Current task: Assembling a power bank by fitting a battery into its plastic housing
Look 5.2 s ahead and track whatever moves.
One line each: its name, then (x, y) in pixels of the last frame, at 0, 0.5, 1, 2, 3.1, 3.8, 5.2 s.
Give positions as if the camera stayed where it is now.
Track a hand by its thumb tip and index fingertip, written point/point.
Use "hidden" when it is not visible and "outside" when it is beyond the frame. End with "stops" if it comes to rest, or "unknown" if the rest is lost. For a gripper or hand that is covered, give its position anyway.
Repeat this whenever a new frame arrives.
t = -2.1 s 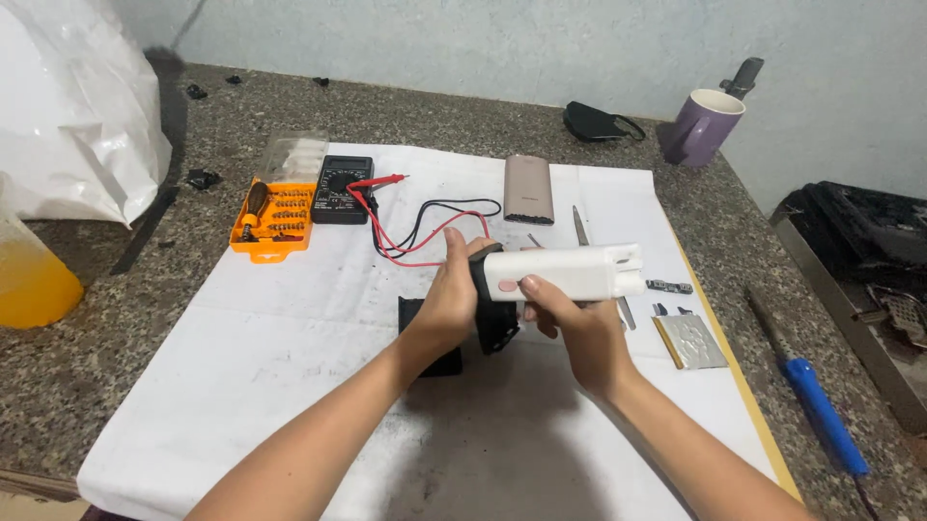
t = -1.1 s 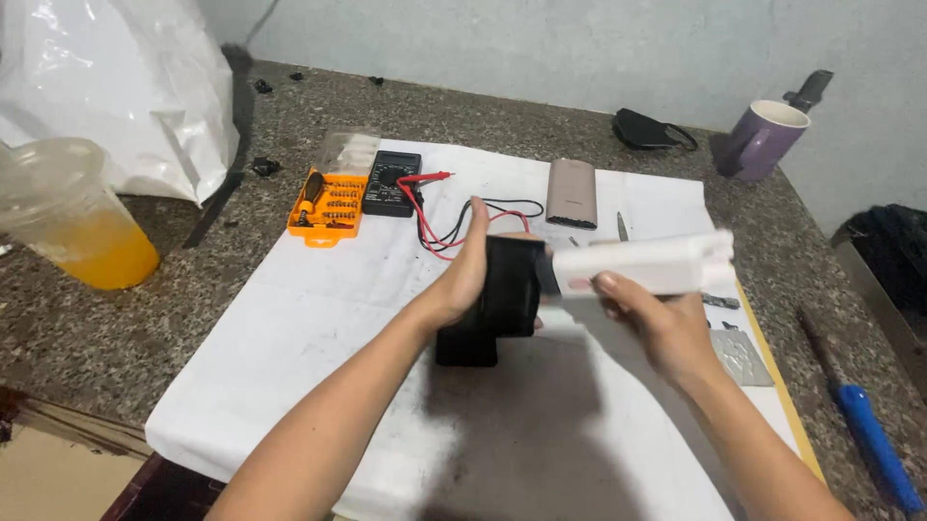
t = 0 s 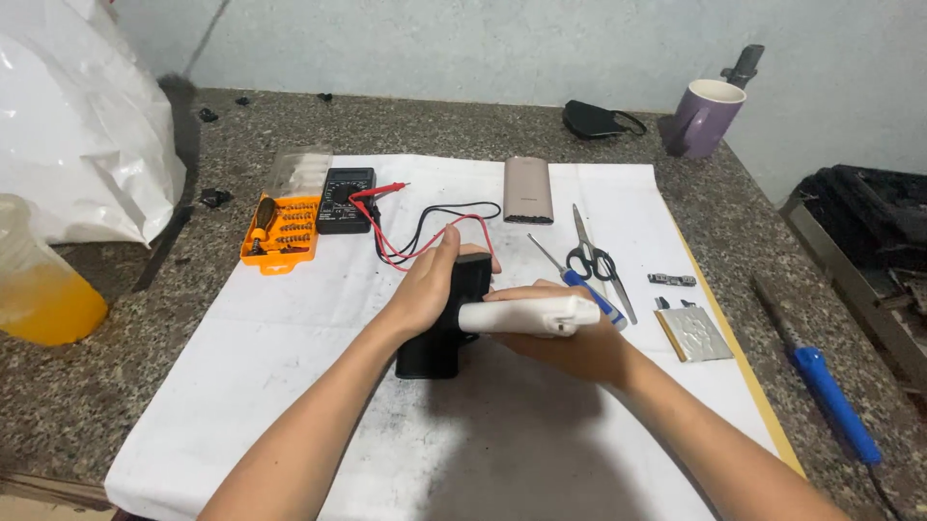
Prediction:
white cleaning brush tool: (526, 316) (556, 274) (519, 327) (578, 257) (613, 237) (593, 262) (582, 266)
black plastic power bank housing: (466, 297) (472, 301) (470, 293) (469, 284) (503, 298) (492, 300) (482, 296)
left hand: (451, 226)/(500, 268) (425, 208)/(518, 251) (412, 222)/(503, 257) (408, 203)/(511, 243) (508, 269)/(500, 262) (502, 266)/(500, 259) (490, 263)/(489, 257)
right hand: (497, 329)/(487, 297) (531, 302)/(518, 262) (495, 331)/(484, 296) (551, 285)/(550, 284) (571, 235)/(580, 233) (536, 268)/(557, 246) (531, 275)/(548, 251)

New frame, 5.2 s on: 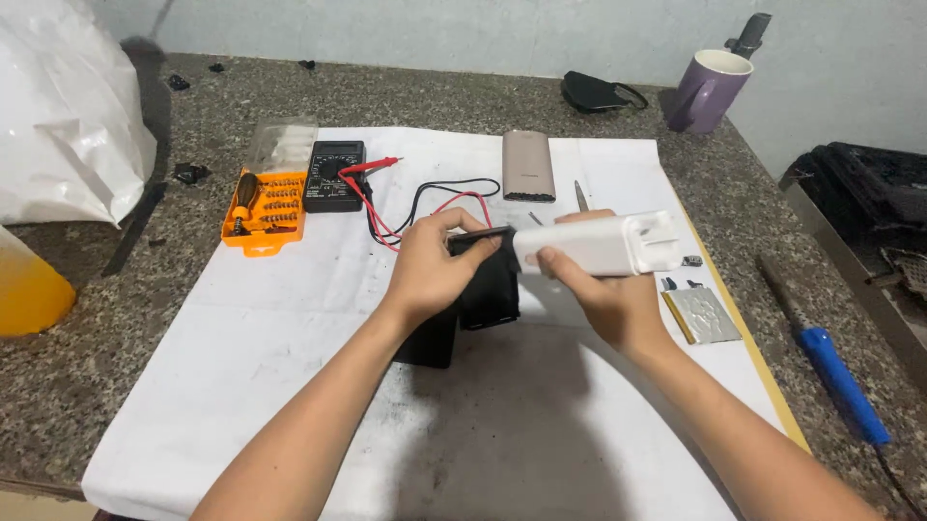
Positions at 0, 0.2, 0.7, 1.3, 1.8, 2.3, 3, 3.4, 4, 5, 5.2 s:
white cleaning brush tool: (592, 246) (590, 248) (630, 239) (616, 259) (617, 254) (615, 257) (612, 251) (608, 253) (595, 250) (576, 264) (580, 256)
black plastic power bank housing: (485, 278) (482, 278) (496, 271) (499, 273) (500, 271) (498, 270) (503, 275) (500, 277) (491, 277) (468, 247) (475, 252)
left hand: (493, 243)/(492, 236) (496, 242)/(488, 232) (501, 233)/(497, 225) (501, 240)/(497, 234) (499, 243)/(495, 239) (497, 239)/(495, 239) (502, 242)/(498, 241) (503, 246)/(498, 243) (499, 241)/(492, 235) (467, 206)/(461, 205) (476, 217)/(467, 211)
right hand: (538, 255)/(556, 230) (539, 270)/(561, 250) (568, 242)/(593, 206) (558, 253)/(580, 220) (560, 247)/(585, 219) (557, 252)/(580, 221) (554, 246)/(577, 219) (552, 246)/(573, 218) (549, 257)/(563, 221) (529, 269)/(535, 234) (535, 261)/(541, 226)

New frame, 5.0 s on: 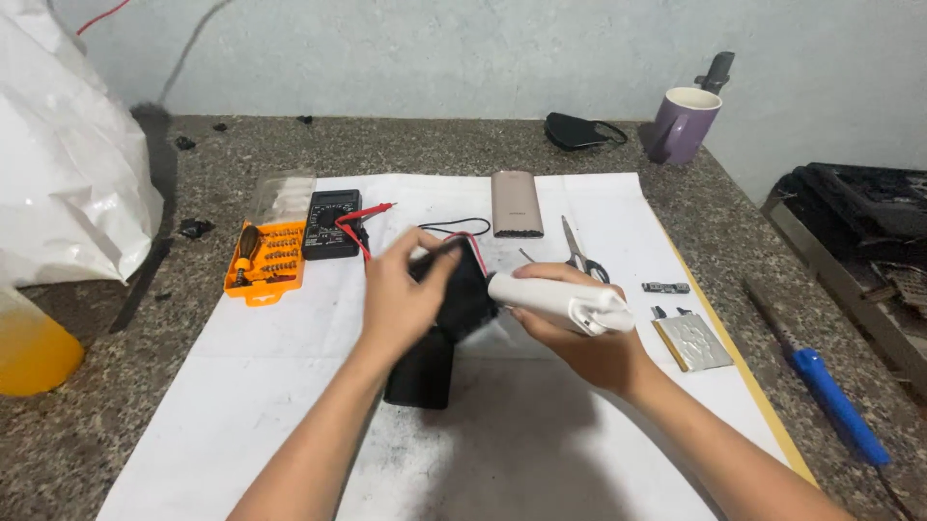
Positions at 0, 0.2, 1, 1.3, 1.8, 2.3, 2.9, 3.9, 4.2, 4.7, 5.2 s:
white cleaning brush tool: (559, 301) (562, 293) (577, 276) (606, 260) (614, 253) (594, 268) (612, 260) (586, 276) (595, 265) (608, 255) (579, 273)
black plastic power bank housing: (456, 289) (464, 293) (457, 274) (490, 303) (473, 284) (471, 287) (474, 288) (454, 278) (451, 265) (480, 275) (481, 285)
left hand: (453, 250)/(447, 249) (462, 260)/(454, 255) (425, 246)/(433, 216) (496, 293)/(476, 257) (483, 270)/(482, 246) (476, 267)/(480, 249) (477, 266)/(475, 252) (462, 252)/(450, 241) (452, 246)/(444, 223) (492, 282)/(482, 271) (502, 288)/(492, 258)
right hand: (515, 308)/(518, 275) (520, 300)/(523, 267) (527, 286)/(537, 266) (557, 258)/(568, 237) (564, 251)/(575, 230) (540, 281)/(554, 257) (568, 267)/(573, 244) (542, 283)/(545, 260) (552, 259)/(550, 239) (573, 247)/(572, 227) (532, 285)/(543, 255)

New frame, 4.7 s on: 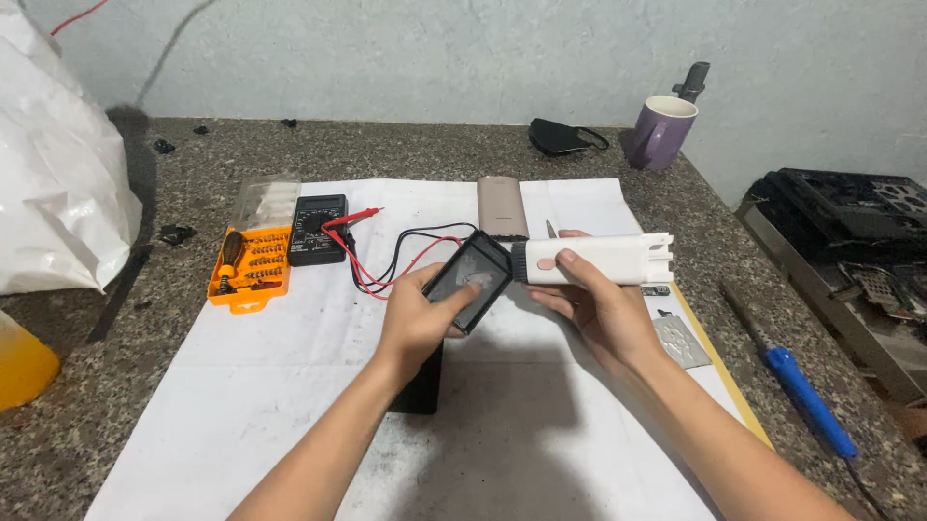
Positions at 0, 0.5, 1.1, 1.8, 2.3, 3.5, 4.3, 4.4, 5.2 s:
white cleaning brush tool: (594, 260) (567, 278) (558, 293) (538, 321) (574, 280) (549, 294) (531, 323) (553, 297) (570, 293)
black plastic power bank housing: (469, 281) (471, 291) (467, 295) (483, 311) (474, 304) (460, 301) (462, 304) (461, 303) (466, 318)
left hand: (481, 288)/(471, 277) (491, 294)/(481, 264) (478, 285)/(473, 253) (459, 263)/(493, 253) (466, 256)/(512, 288) (459, 248)/(491, 280) (464, 249)/(496, 296) (465, 252)/(494, 301) (479, 263)/(496, 326)
right hand: (560, 254)/(559, 234) (521, 291)/(531, 260) (519, 318)/(520, 286) (503, 358)/(493, 322) (522, 293)/(531, 245) (504, 316)/(508, 264) (491, 333)/(491, 281) (504, 313)/(512, 257) (527, 296)/(526, 261)

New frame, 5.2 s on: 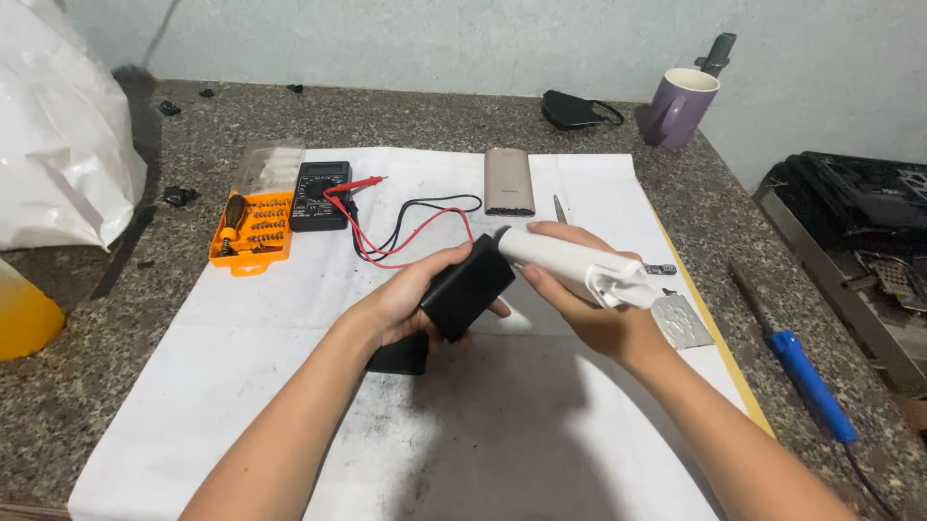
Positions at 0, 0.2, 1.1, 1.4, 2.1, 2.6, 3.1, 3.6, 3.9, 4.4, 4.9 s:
white cleaning brush tool: (575, 265) (569, 268) (524, 315) (527, 309) (543, 298) (546, 291) (554, 280) (563, 274) (564, 271) (561, 275) (552, 287)
black plastic power bank housing: (466, 287) (466, 286) (462, 262) (456, 258) (458, 258) (453, 255) (449, 251) (452, 251) (454, 254) (464, 264) (468, 272)
left hand: (482, 229)/(497, 296) (479, 228)/(494, 293) (456, 222)/(456, 229) (437, 215)/(473, 235) (450, 204)/(470, 226) (443, 208)/(459, 224) (430, 201)/(466, 225) (429, 200)/(470, 229) (438, 199)/(475, 229) (455, 213)/(489, 235) (470, 214)/(479, 234)
right hand: (530, 267)/(531, 230) (523, 279)/(526, 238) (487, 332)/(474, 285) (487, 332)/(480, 287) (492, 324)/(488, 284) (498, 308)/(495, 273) (507, 292)/(506, 257) (519, 282)/(515, 245) (519, 281)/(519, 243) (515, 286)/(516, 252) (496, 308)/(495, 276)

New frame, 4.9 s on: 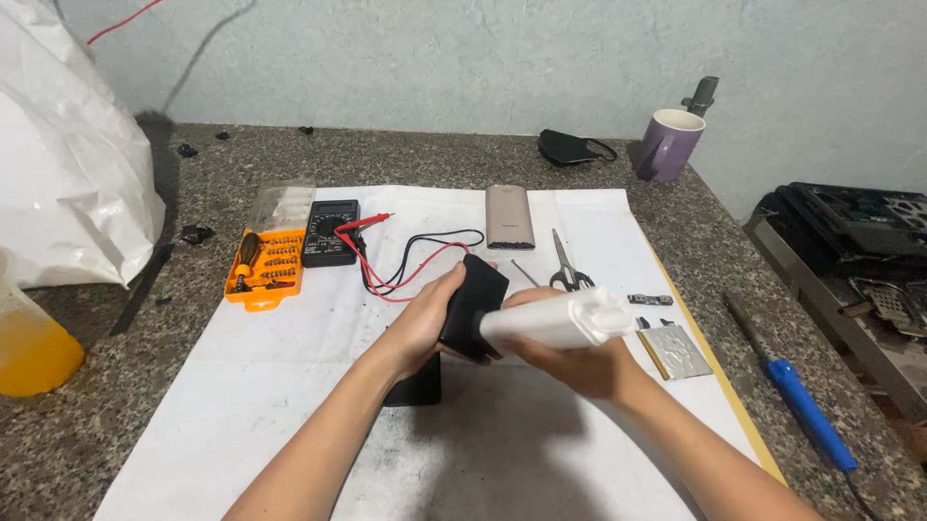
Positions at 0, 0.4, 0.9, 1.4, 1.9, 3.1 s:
white cleaning brush tool: (553, 320) (558, 313) (565, 311) (586, 294) (591, 291) (576, 301)
black plastic power bank housing: (474, 307) (476, 312) (472, 311) (474, 308) (473, 298) (462, 292)
left hand: (475, 253)/(483, 270) (481, 258)/(492, 272) (491, 255)/(490, 272) (472, 272)/(507, 263) (457, 256)/(494, 248) (447, 244)/(485, 249)
right hand: (501, 341)/(499, 310) (514, 345)/(514, 315) (509, 324)/(503, 299) (535, 299)/(537, 262) (550, 293)/(548, 255) (536, 313)/(533, 272)

